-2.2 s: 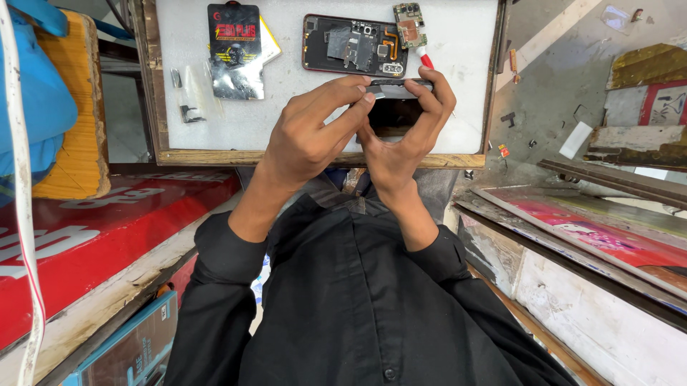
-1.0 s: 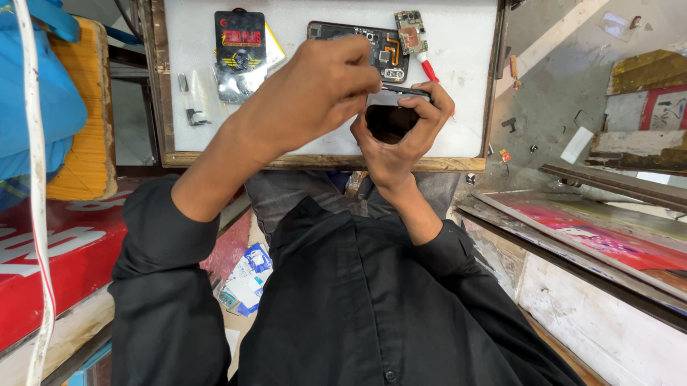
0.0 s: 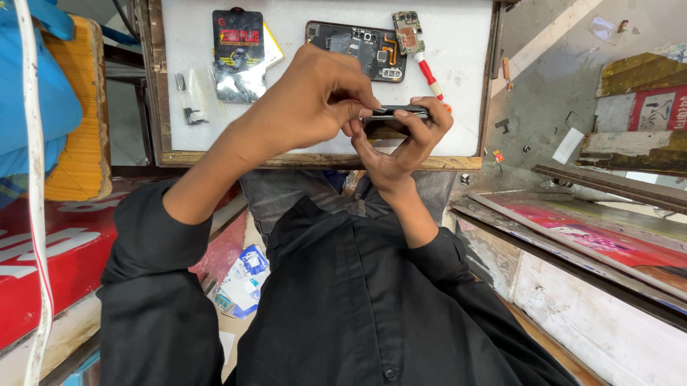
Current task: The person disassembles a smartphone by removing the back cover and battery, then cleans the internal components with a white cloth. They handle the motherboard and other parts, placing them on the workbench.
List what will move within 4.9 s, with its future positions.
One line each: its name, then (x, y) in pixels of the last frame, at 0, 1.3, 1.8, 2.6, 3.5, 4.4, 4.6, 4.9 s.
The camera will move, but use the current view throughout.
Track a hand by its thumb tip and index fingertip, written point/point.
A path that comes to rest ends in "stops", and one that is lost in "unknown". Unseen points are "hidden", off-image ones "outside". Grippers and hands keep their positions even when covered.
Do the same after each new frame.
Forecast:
phone mid-frame chassis: (395, 114) (403, 125) (399, 124) (397, 119) (406, 128) (415, 127) (409, 136) (404, 124)
phone display panel with orange flex cable: (389, 129) (396, 136) (395, 133) (390, 130) (403, 137) (412, 137) (401, 143) (402, 133)
black printed card with pale blue back: (238, 56) (238, 56) (233, 48) (339, 128) (375, 153) (370, 151) (324, 145) (299, 153)
small metal razor blade: (366, 115) hidden (293, 110) stops
left hand: (364, 107)/(370, 104) (334, 127)/(336, 121) (267, 82)/(207, 54) (362, 133)/(355, 123) (361, 143)/(361, 129) (357, 158)/(361, 146) (348, 151)/(349, 146) (337, 147)/(331, 141)
right hand: (355, 120)/(401, 114) (386, 136)/(393, 131) (419, 137)/(414, 120) (389, 133)/(400, 122) (410, 131)/(423, 125) (401, 126)/(429, 129) (409, 132)/(431, 135) (374, 126)/(396, 122)

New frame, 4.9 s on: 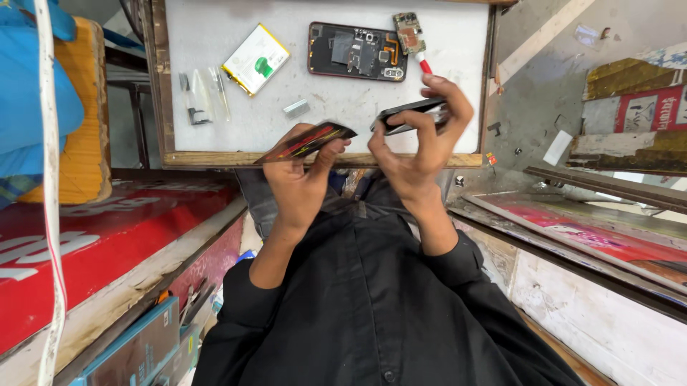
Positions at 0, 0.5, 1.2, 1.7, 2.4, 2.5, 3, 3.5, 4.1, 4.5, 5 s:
phone mid-frame chassis: (410, 114) (383, 125) (363, 113) (368, 114) (368, 117) (367, 118) (368, 113) (368, 112) (385, 112) (385, 113) (339, 117)
phone display panel with orange flex cable: (408, 123) (383, 130) (352, 128) (368, 119) (371, 120) (369, 122) (370, 117) (370, 116) (388, 115) (388, 116) (336, 124)
black printed card with pale blue back: (306, 143) (386, 103) (326, 114) (315, 134) (336, 129) (330, 143) (336, 139) (338, 135) (390, 132) (397, 139) (426, 147)
left hand: (343, 137)/(338, 131) (368, 133)/(369, 110) (301, 119)/(311, 94) (318, 124)/(323, 107) (319, 132)/(334, 109) (328, 132)/(333, 109) (340, 128)/(336, 114) (347, 129)/(338, 117) (373, 133)/(373, 116) (388, 133)/(387, 115) (407, 135)/(404, 130)
right hand: (379, 117)/(403, 111) (338, 129)/(429, 105) (358, 126)/(397, 85) (408, 123)/(404, 108) (406, 122)/(400, 113) (405, 122)/(400, 112) (403, 119)/(401, 110) (401, 119)/(400, 110) (400, 118)/(398, 109) (401, 117)/(403, 112) (392, 124)/(401, 114)

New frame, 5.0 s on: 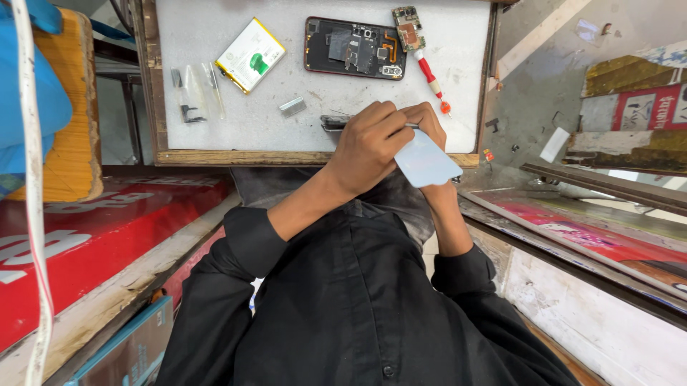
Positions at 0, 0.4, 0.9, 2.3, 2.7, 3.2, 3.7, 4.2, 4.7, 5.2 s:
phone mid-frame chassis: (338, 123) (332, 116) (339, 115) (387, 110) (429, 78) (501, 69) (501, 74) (497, 80) (497, 80) (525, 88)
phone display panel with orange flex cable: (335, 130) (328, 123) (337, 120) (382, 116) (391, 140) (389, 153) (391, 167) (390, 171) (393, 176) (406, 174)
black printed card with pale blue back: (426, 160) (414, 153) (435, 153) (368, 161) (387, 188) (384, 216) (383, 230) (383, 235) stops
left hand: (407, 144)/(403, 139) (401, 142)/(397, 130) (414, 136)/(416, 133) (350, 158)/(350, 142) (367, 162)/(364, 157) (375, 179)/(359, 187) (378, 195)/(356, 209) (381, 201)/(359, 215) (374, 206)/(352, 220) (380, 198)/(355, 211)
right hand: (391, 131)/(400, 120) (394, 134)/(399, 116) (403, 130)/(405, 119) (393, 139)/(410, 86) (421, 120)/(415, 74) (493, 95)/(461, 46) (501, 96)/(460, 54) (496, 99)/(458, 59) (504, 93)/(461, 62) (532, 110)/(497, 67)

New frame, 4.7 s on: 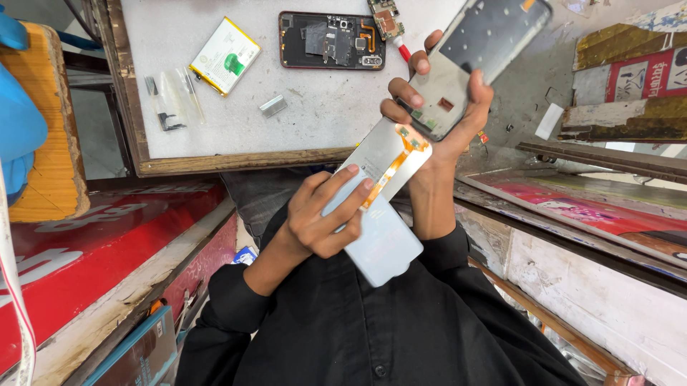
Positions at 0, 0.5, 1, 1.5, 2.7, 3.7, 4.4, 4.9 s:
phone mid-frame chassis: (477, 61) (505, 67) (509, 54) (415, 82) (459, 108) (467, 100) stops
phone display panel with orange flex cable: (378, 168) (390, 165) (327, 141) (324, 108) (361, 80) (331, 49) (337, 20) hidden
black printed card with pale blue back: (376, 234) (374, 233) (337, 212) (333, 180) (349, 125) (327, 119) stops
left hand: (361, 200)/(339, 216) (366, 191)/(341, 207) (308, 173)/(295, 187) (309, 166)/(307, 160) (319, 89)/(336, 86) (288, 12)/(307, 35) outside unknown
right hand: (485, 74)/(439, 46) (514, 89)/(475, 48) (499, 86)/(465, 46) (435, 95)/(369, 77) (466, 146)/(426, 73) (469, 127)/(418, 80) (472, 122)/(423, 75) (472, 124)/(425, 78)

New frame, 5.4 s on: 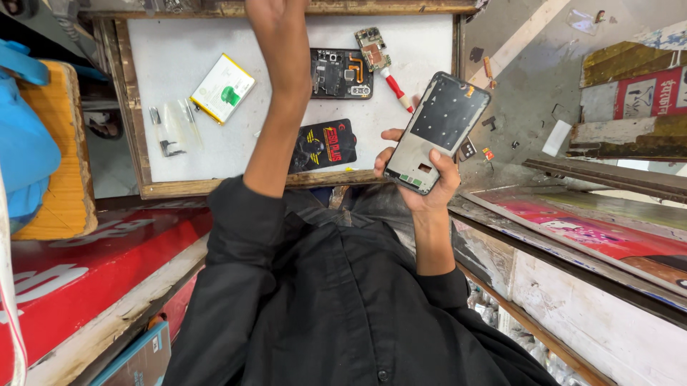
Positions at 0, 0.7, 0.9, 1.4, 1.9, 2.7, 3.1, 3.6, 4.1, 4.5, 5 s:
phone mid-frame chassis: (437, 133) (440, 127) (431, 131) (421, 138) (409, 145) (410, 142) (412, 139) (413, 139) (365, 151) (346, 133) (338, 138)
black printed card with pale blue back: (317, 146) (310, 146) (301, 149) (220, 114) (218, 126) (203, 114) (210, 109) (209, 81) stops
small metal razor blade: (260, 140) (260, 140) (260, 140) (260, 140) (260, 140) (260, 140) (260, 140) (271, 147) (272, 137) (359, 111) (355, 109)
left hand: (308, 1)/outside (315, 171)/(302, 129) (295, 143)/(289, 129) (220, 108)/(191, 85) (276, 115)/(270, 100) (220, 130)/(188, 115) (228, 123)/(213, 112) (266, 153)/(255, 146) (272, 141)/(269, 136) (354, 120)/(351, 104) (354, 118)/(348, 109)
right hand: (438, 155)/(413, 106) (484, 134)/(432, 106) (476, 135)/(421, 110) (460, 134)/(401, 116) (444, 135)/(401, 113) (443, 135)/(405, 108) (447, 133)/(410, 107) (446, 132)/(409, 108) (407, 118)/(370, 94) (390, 115)/(358, 84) (383, 114)/(346, 85)

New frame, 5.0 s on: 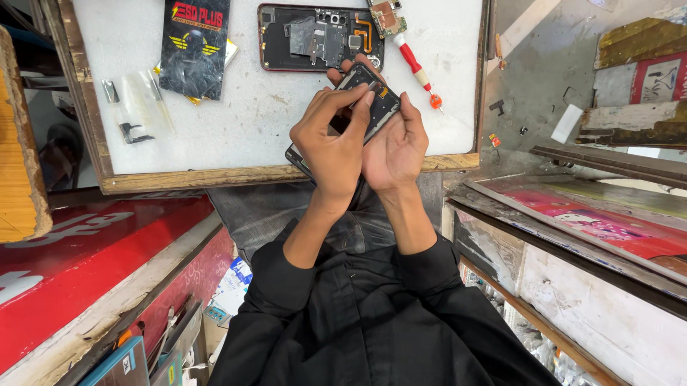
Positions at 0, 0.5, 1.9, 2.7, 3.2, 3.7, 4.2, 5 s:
phone mid-frame chassis: (349, 123) (342, 127) (343, 128) (339, 130) (318, 211) (347, 136) stops
small metal razor blade: (370, 89) (384, 97) (389, 104) hidden hidden (395, 104) stops
left hand: (370, 99)/(365, 88) (382, 108)/(376, 103) (387, 116)/(384, 110) (386, 113)/(387, 100) (364, 198)/(365, 189) (393, 120)/(393, 106) (395, 113)/(393, 106) (395, 112)/(395, 106)
right hand: (403, 95)/(361, 59) (401, 97)/(358, 61) (406, 100)/(361, 68) (402, 104)/(362, 75) (368, 184)/(338, 173) (408, 112)/(366, 83) (410, 112)/(368, 76) (408, 116)/(367, 88)

